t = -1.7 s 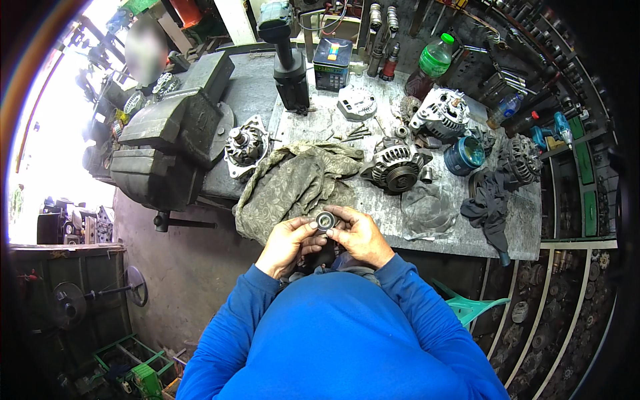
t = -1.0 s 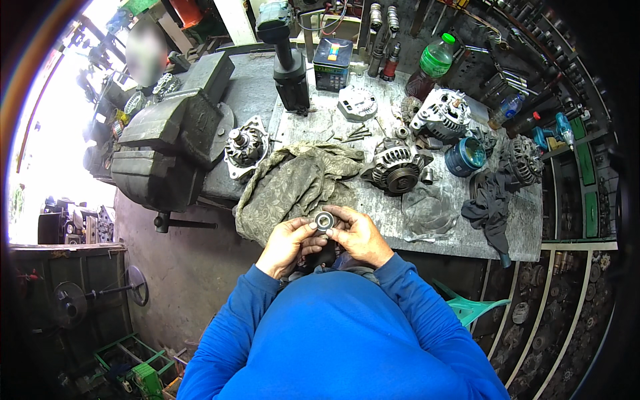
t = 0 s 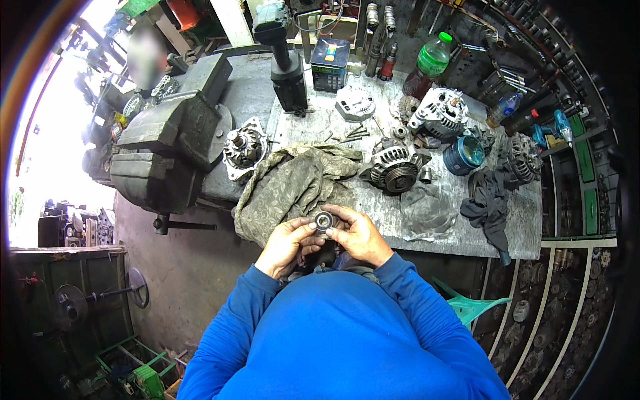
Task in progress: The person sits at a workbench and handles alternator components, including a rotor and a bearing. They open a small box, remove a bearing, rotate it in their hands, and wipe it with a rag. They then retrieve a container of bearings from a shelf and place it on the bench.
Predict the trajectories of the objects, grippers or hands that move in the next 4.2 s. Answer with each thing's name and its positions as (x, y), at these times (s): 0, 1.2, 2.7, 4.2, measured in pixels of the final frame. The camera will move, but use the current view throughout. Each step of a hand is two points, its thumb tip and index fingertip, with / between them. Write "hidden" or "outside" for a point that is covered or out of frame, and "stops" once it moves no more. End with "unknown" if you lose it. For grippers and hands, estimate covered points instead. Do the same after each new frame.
small steel ball bearing: (323, 221) (307, 215) (303, 200) (320, 234)
left hand: (312, 225)/(317, 221) (300, 231)/(309, 213) (296, 222)/(302, 199) (319, 237)/(319, 228)
right hand: (325, 232)/(321, 210) (359, 206)/(344, 238) (340, 235)/(353, 235) (320, 251)/(323, 219)

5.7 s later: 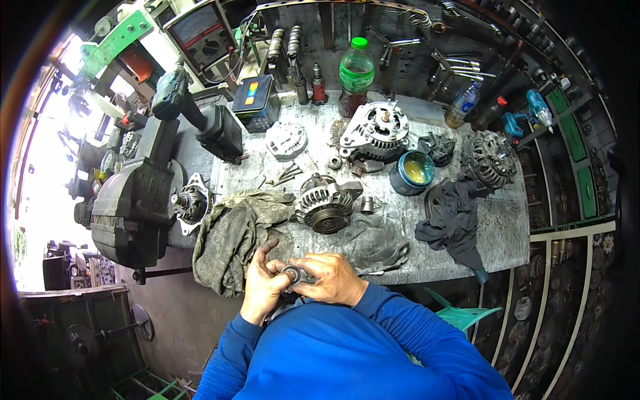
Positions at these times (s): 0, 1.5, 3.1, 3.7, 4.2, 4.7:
small steel ball bearing: (291, 274) hidden outside outside outside (122, 380)
left hand: (289, 274)/(274, 242) outside outside outside outside (122, 386)/(119, 379)
right hand: (293, 291)/(291, 262) outside (371, 365)/(355, 355) (307, 352)/(293, 338) (202, 333)/(194, 324) (169, 309)/(166, 301)

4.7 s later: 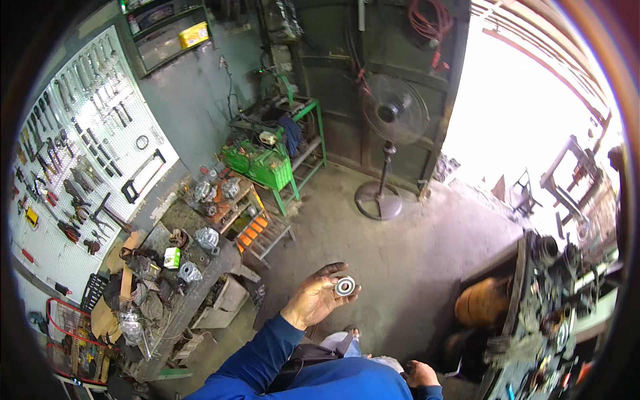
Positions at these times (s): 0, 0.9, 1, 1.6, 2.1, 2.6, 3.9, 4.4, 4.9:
small steel ball bearing: (345, 286) hidden hidden hidden hidden (182, 114) hidden hidden hidden
round purple container of bearings: (157, 16) (157, 16) (157, 16) (157, 16) (151, 17) (153, 16) (189, 108) (201, 149) (350, 205)
left hand: (333, 279)/(346, 265) (255, 282)/(255, 290) (248, 273)/(249, 279) (217, 246)/(218, 252) (193, 209)/(191, 217) (187, 112)/(183, 111) (177, 137)/(182, 127) (197, 170)/(191, 156) (421, 236)/(384, 226)
right hand: (399, 375)/(408, 365) (304, 150)/(295, 132) (273, 118)/(265, 95) (167, 26)/(163, 9) (155, 21)/(150, 8) (159, 17)/(154, 8) (206, 92)/(208, 85) (233, 136)/(233, 127) (345, 181)/(343, 169)

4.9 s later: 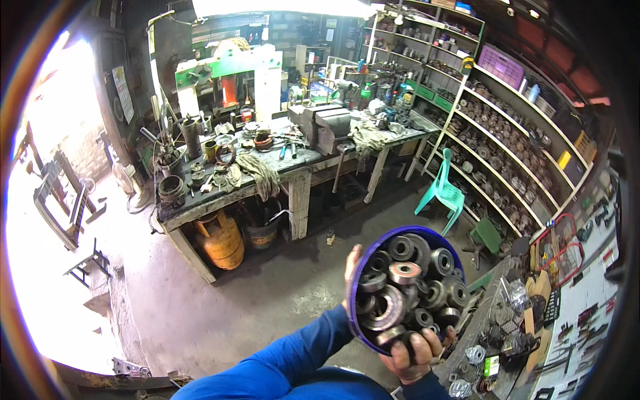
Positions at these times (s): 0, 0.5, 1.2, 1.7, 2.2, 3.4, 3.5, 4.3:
round purple container of bearings: (406, 291) (334, 192) (382, 173) (395, 159) (391, 150) (380, 149) (379, 148) (380, 138)
left hand: (355, 245)/(398, 248) (307, 178)/(333, 179) (355, 157)/(370, 161) (371, 150)/(381, 152) (368, 148)/(375, 149) (367, 162)/(368, 161) (368, 159)/(370, 159) (374, 150)/(371, 154)
right hand: (383, 345)/(391, 347) (330, 226)/(331, 221) (378, 193)/(379, 187) (400, 172)/(402, 168) (401, 160)/(403, 158) (390, 155)/(393, 150) (389, 154)/(391, 150) (397, 138)/(394, 134)

